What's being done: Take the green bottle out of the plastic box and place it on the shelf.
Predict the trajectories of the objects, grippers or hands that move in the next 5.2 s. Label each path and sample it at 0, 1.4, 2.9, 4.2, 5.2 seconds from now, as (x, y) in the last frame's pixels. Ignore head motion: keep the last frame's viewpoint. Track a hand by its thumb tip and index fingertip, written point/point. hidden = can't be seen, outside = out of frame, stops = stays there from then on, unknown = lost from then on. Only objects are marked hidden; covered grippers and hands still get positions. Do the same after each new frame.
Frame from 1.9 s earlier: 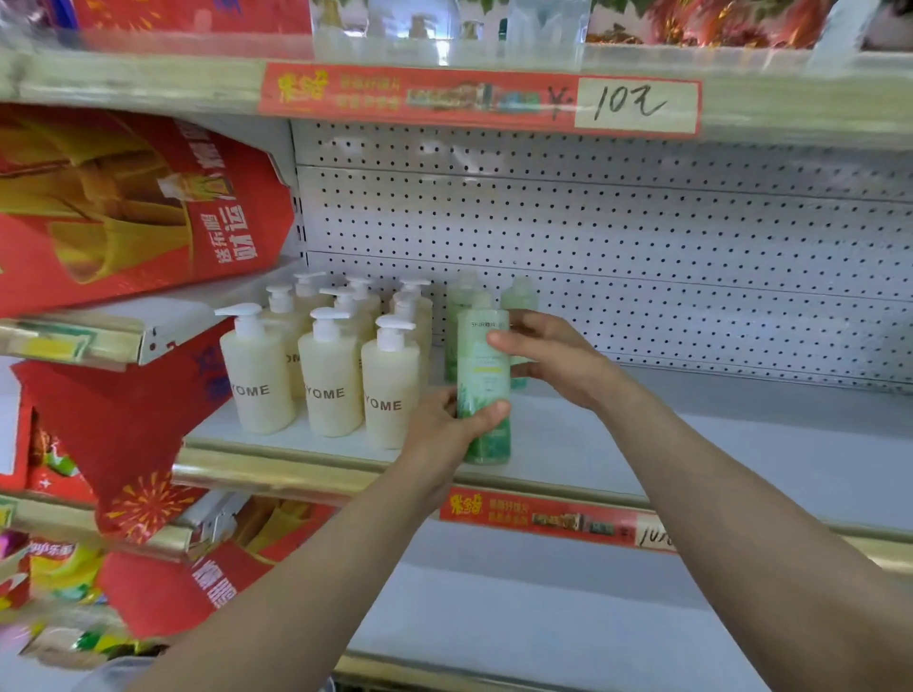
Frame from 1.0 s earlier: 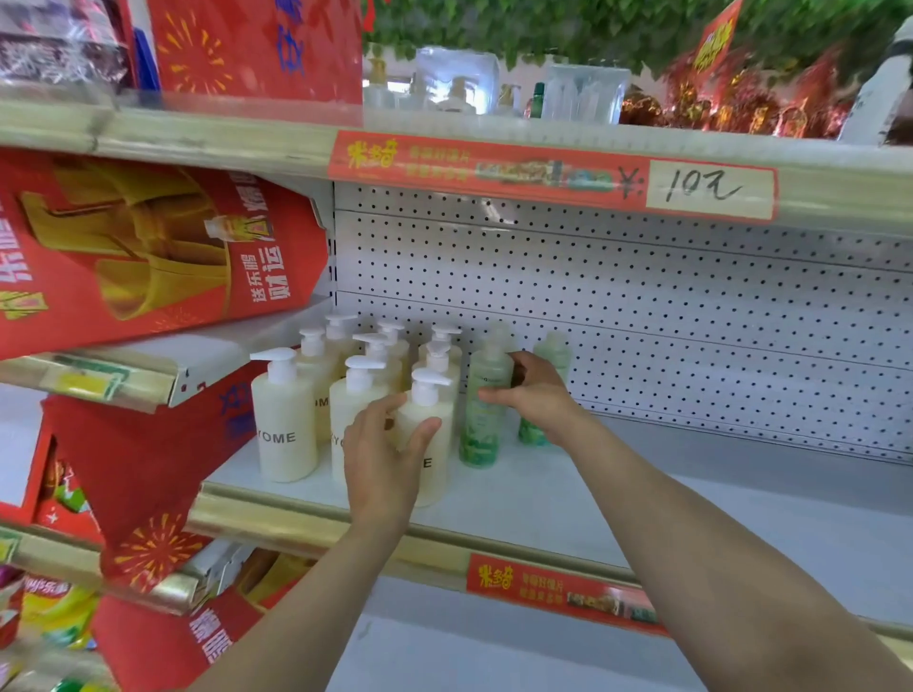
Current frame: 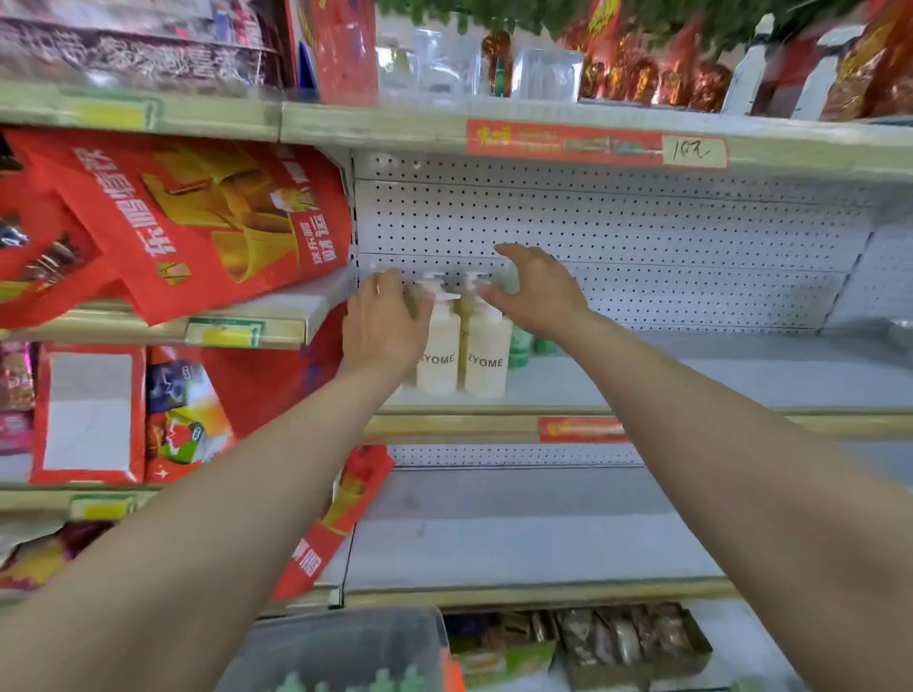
green bottle: hidden outside outside (595, 331) (561, 322)
green bottle: hidden outside outside (507, 387) (546, 358)
left hand: (426, 291)/(400, 282) outside outside (541, 407)/(497, 373) (582, 373)/(548, 345)
right hand: (481, 285)/(499, 246) (371, 684)/(394, 667) outside (596, 292)/(586, 294) (568, 308)/(573, 295)

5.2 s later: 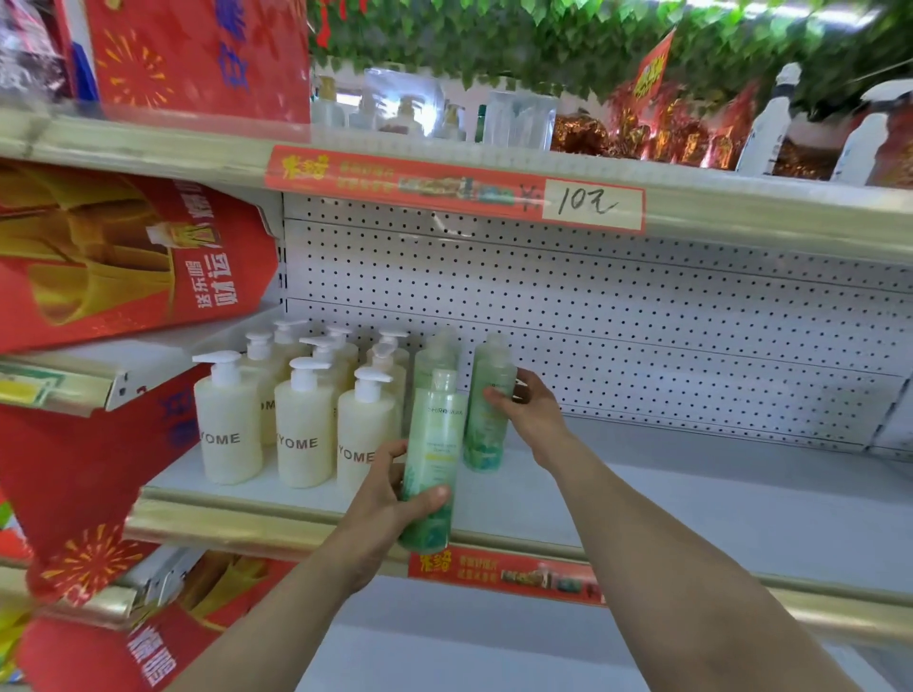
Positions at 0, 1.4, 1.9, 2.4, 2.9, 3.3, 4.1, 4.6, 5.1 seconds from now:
green bottle: (432, 459) (574, 388) (538, 396) (534, 390) (529, 395) stops
left hand: (449, 495)/(426, 445) (530, 382)/(517, 358) (519, 395)/(519, 365) (521, 400)/(518, 366) (518, 377)/(511, 346) (348, 374)/(329, 324) outside/(74, 683) outside outside
right hand: (485, 392)/(500, 375) (577, 366)/(584, 345) (537, 385)/(543, 359) (535, 381)/(537, 357) (540, 350)/(560, 336) (409, 363)/(453, 320) outside outside outside

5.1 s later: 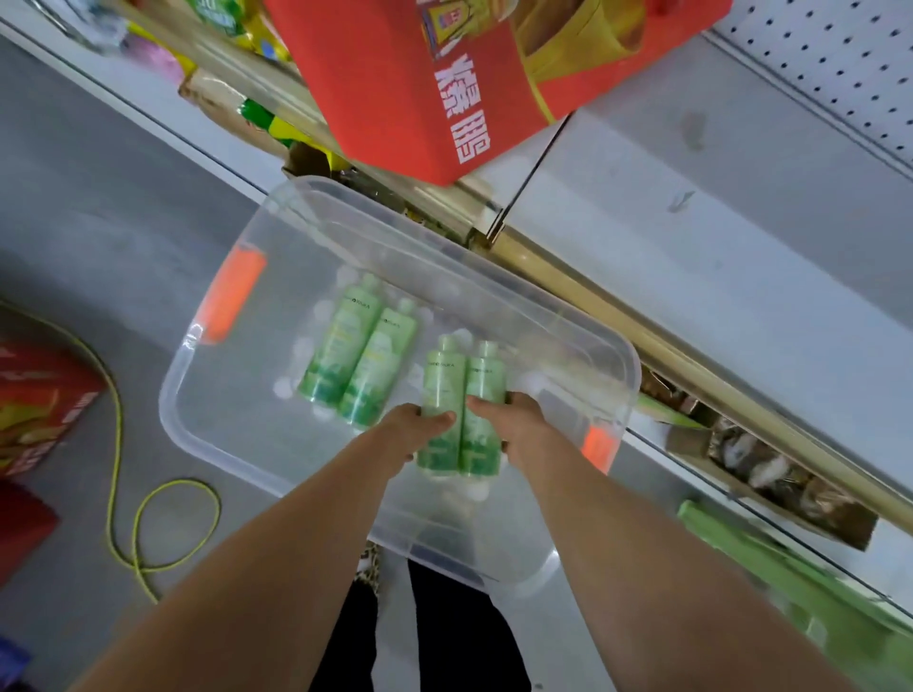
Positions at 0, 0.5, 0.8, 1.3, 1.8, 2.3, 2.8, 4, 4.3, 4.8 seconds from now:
green bottle: (484, 410) (478, 413) (541, 459) hidden hidden hidden hidden hidden hidden hidden
green bottle: (442, 405) (423, 399) (425, 421) hidden hidden hidden hidden hidden hidden hidden
left hand: (449, 410)/(430, 422) (456, 416)/(439, 413) (469, 474)/(445, 418) unknown
right hand: (459, 401)/(474, 407) (460, 392)/(468, 396) (529, 427)/(518, 413) unknown

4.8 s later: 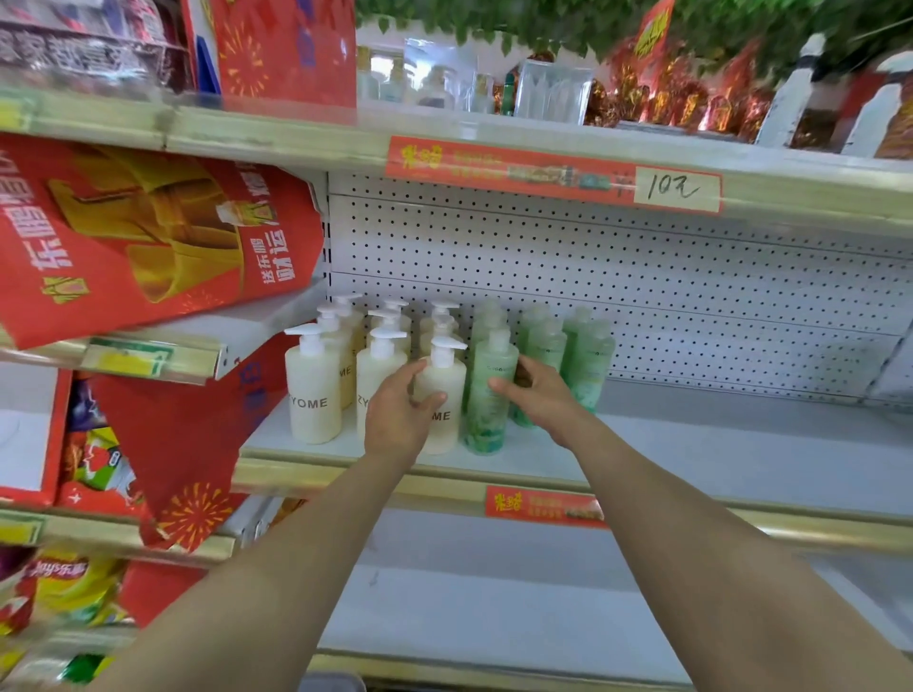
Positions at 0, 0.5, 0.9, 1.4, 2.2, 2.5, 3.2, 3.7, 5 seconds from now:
green bottle: hidden hidden outside outside outside outside outside (377, 566) (572, 401)
green bottle: outside outside outside outside outside outside outside (298, 567) (536, 443)
left hand: (444, 393)/(428, 360) (320, 368)/(296, 329) (177, 442)/(151, 411) (153, 671)/(125, 656) outside outside outside (306, 587)/(324, 556) (564, 461)/(541, 433)
right hand: (486, 382)/(495, 363) (387, 359)/(433, 315) (243, 463)/(312, 411) (243, 662)/(298, 624) outside outside outside (404, 529)/(412, 517) (549, 411)/(562, 386)

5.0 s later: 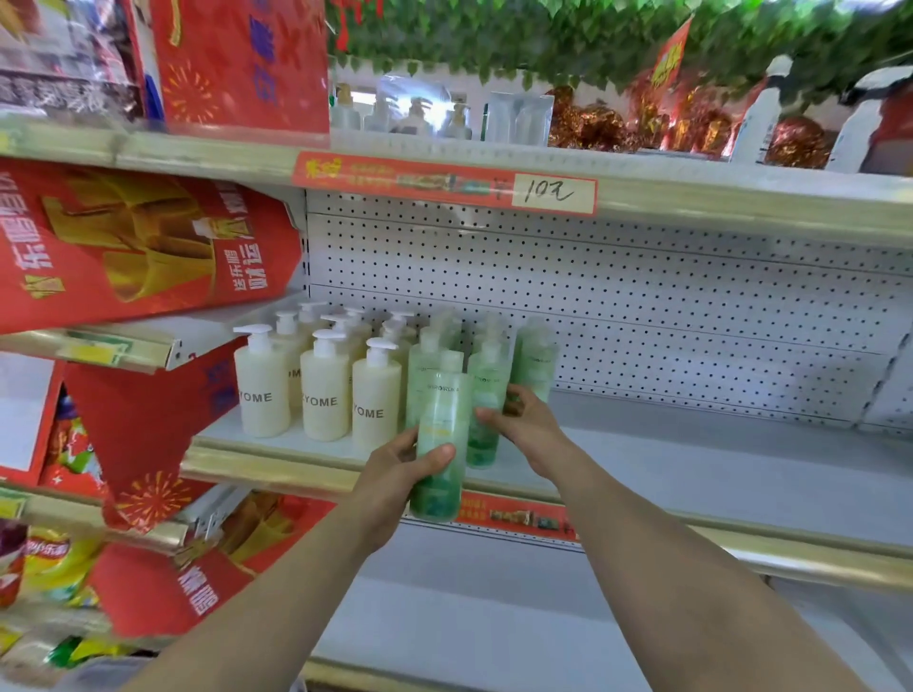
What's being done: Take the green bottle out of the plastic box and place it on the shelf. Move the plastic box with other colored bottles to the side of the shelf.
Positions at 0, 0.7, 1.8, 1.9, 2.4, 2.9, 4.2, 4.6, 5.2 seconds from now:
green bottle: (441, 437) (542, 397) (539, 411) (540, 410) (539, 386) stops
left hand: (459, 453)/(452, 428) (543, 390)/(509, 367) (503, 381)/(473, 349) (503, 378)/(470, 343) (604, 422)/(554, 387) outside/(781, 639) outside outside outside
right hand: (474, 411)/(493, 388) (549, 360)/(552, 343) (536, 399)/(548, 369) (540, 392)/(563, 360) (681, 432)/(698, 396) outside outside outside outside

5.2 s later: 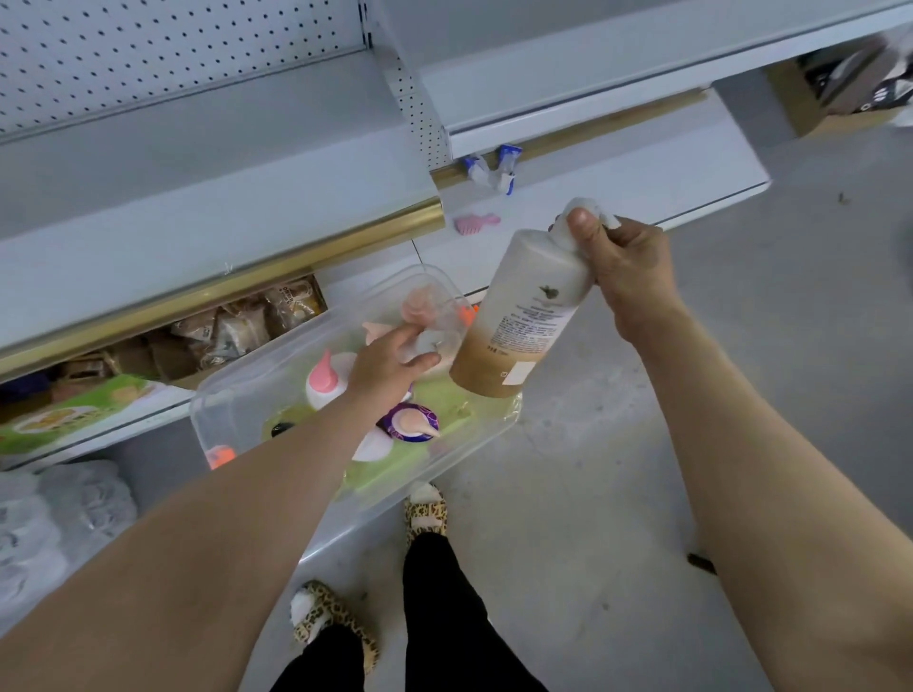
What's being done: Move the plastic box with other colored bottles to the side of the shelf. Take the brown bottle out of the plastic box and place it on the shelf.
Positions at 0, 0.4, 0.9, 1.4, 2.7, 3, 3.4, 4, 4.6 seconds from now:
white and brown Olay pump bottle: (524, 310) (542, 328) (539, 324) (248, 262) hidden hidden hidden hidden hidden
white and brown pump bottle: (435, 347) (432, 358) (445, 362) (157, 341) hidden hidden outside outside outside
left hand: (436, 355)/(423, 324) (444, 358)/(435, 330) (453, 327)/(439, 310) outside unknown
right hand: (574, 208)/(569, 250) (562, 223)/(557, 258) (552, 216)/(546, 242) outside/(222, 14) unknown

